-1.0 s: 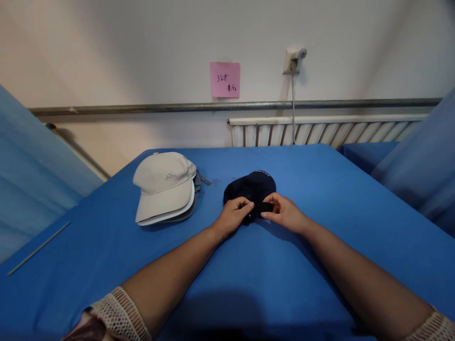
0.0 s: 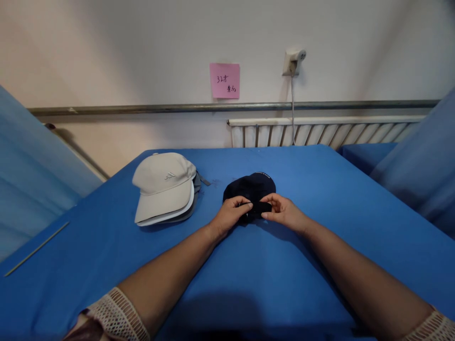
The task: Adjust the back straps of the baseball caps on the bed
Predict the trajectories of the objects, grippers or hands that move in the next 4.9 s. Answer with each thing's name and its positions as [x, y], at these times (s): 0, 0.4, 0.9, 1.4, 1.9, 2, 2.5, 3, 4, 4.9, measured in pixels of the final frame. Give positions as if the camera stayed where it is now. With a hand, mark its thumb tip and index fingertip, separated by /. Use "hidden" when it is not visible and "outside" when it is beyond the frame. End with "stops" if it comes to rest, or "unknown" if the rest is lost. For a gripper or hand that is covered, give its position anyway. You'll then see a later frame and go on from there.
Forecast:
left hand: [256, 206]/[253, 207] [258, 212]/[258, 208] [261, 216]/[257, 212] [260, 211]/[259, 213] [258, 216]/[257, 211] [257, 215]/[255, 213] [247, 201]/[249, 208] [252, 206]/[253, 207] [249, 208]/[251, 201] [241, 197]/[242, 196]
right hand: [262, 214]/[262, 205] [263, 208]/[264, 212] [262, 208]/[264, 212] [266, 200]/[265, 209] [263, 214]/[266, 215] [265, 211]/[267, 212] [268, 206]/[268, 211] [270, 201]/[274, 209] [280, 200]/[274, 194] [273, 196]/[275, 202]

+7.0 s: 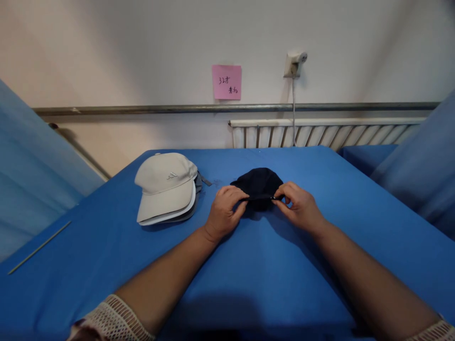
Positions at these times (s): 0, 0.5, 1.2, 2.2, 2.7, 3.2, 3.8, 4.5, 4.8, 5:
navy baseball cap: [258, 189] [258, 196] [257, 200] [271, 208] [269, 208] [280, 217] [269, 219] [274, 212] [272, 209] [270, 208]
left hand: [246, 203]/[250, 199] [246, 211]/[249, 211] [250, 233]/[245, 234] [250, 203]/[248, 200] [237, 196]/[234, 193] [255, 220]/[259, 203] [241, 203]/[247, 194] [252, 206]/[247, 193] [248, 200]/[243, 191] [243, 199]/[239, 192]
right hand: [277, 201]/[275, 199] [274, 206]/[277, 210] [264, 215]/[259, 207] [285, 197]/[284, 194] [283, 192]/[282, 193] [290, 190]/[294, 189] [275, 196]/[280, 197] [278, 193]/[285, 194] [281, 188]/[288, 190] [287, 185]/[292, 186]

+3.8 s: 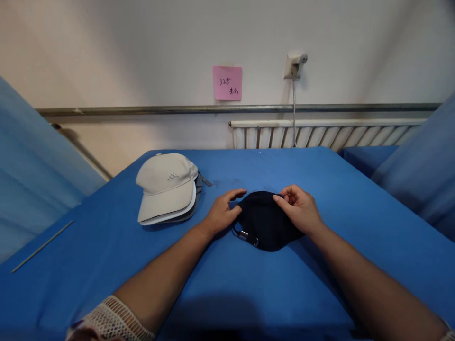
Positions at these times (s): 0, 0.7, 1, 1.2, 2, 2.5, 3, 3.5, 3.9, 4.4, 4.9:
navy baseball cap: [269, 220] [274, 212] [272, 210] [270, 209] [268, 206] [266, 206] [254, 206] [248, 208] [248, 208] [236, 203] [235, 202]
left hand: [241, 204]/[247, 194] [252, 206]/[247, 194] [248, 200]/[243, 192] [243, 200]/[239, 193] [260, 186]/[257, 185] [254, 196]/[254, 194] [244, 174]/[243, 174] [237, 171]/[237, 168] [235, 173]/[233, 173] [229, 166]/[228, 167] [225, 164]/[224, 163]
right hand: [275, 197]/[280, 198] [278, 194]/[285, 194] [281, 189]/[288, 190] [287, 186]/[292, 187] [287, 191]/[287, 192] [286, 193]/[286, 195] [280, 205]/[283, 210] [276, 206]/[283, 214] [275, 209]/[281, 214] [262, 227]/[254, 222] [261, 230]/[253, 226]

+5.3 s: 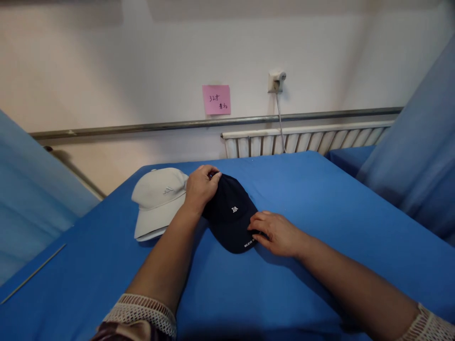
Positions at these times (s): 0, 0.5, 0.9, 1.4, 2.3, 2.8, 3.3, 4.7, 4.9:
navy baseball cap: [230, 211] [231, 212] [228, 215] [255, 188] [309, 157] stops
beige baseball cap: [160, 199] [160, 199] [160, 199] [160, 199] [160, 199] [160, 199] [160, 199] [202, 159] [247, 187]
left hand: [219, 174]/[219, 174] [214, 177]/[214, 173] [202, 199]/[203, 195] [221, 211]/[223, 208] [227, 213]/[229, 214] [227, 213]/[230, 213] [230, 218]/[234, 217] [177, 195]/[177, 195] [203, 193]/[208, 191]
right hand: [256, 237]/[248, 233] [269, 229]/[268, 227] [257, 233]/[259, 235] [281, 206]/[287, 208] [324, 172]/[328, 171] [325, 179]/[330, 177] [247, 221]/[247, 213] [261, 196]/[257, 199] [295, 181]/[276, 188]

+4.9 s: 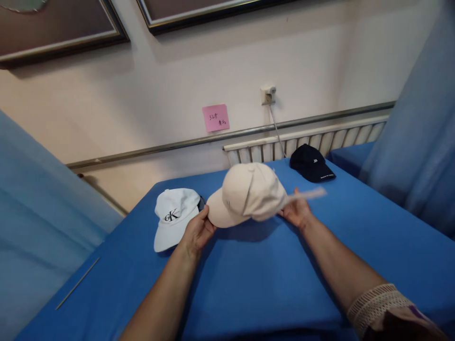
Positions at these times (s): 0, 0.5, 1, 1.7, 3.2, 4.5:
beige baseball cap: [249, 195] [251, 213] [249, 205] [249, 204] [236, 200] [237, 200]
left hand: [210, 205]/[214, 202] [234, 181]/[233, 186] [227, 184]/[225, 181] [266, 255]/[274, 243] [240, 222]/[239, 224] [247, 222]/[248, 222]
right hand: [294, 186]/[277, 195] [281, 194]/[280, 197] [278, 202]/[278, 203] [276, 220]/[275, 215] [250, 223]/[250, 223] [253, 213]/[254, 212]

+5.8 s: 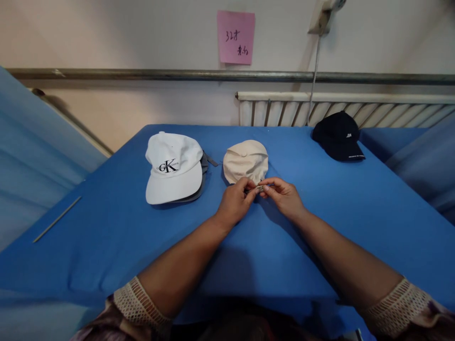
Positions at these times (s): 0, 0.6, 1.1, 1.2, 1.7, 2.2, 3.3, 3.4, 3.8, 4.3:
right hand: [262, 186]/[260, 185] [261, 186]/[262, 185] [262, 186]/[261, 188] [262, 187]/[262, 190] [264, 185]/[265, 190] [270, 179]/[271, 186] [261, 187]/[260, 184] [259, 188]/[259, 185] [260, 185]/[260, 188] [259, 184]/[262, 190]

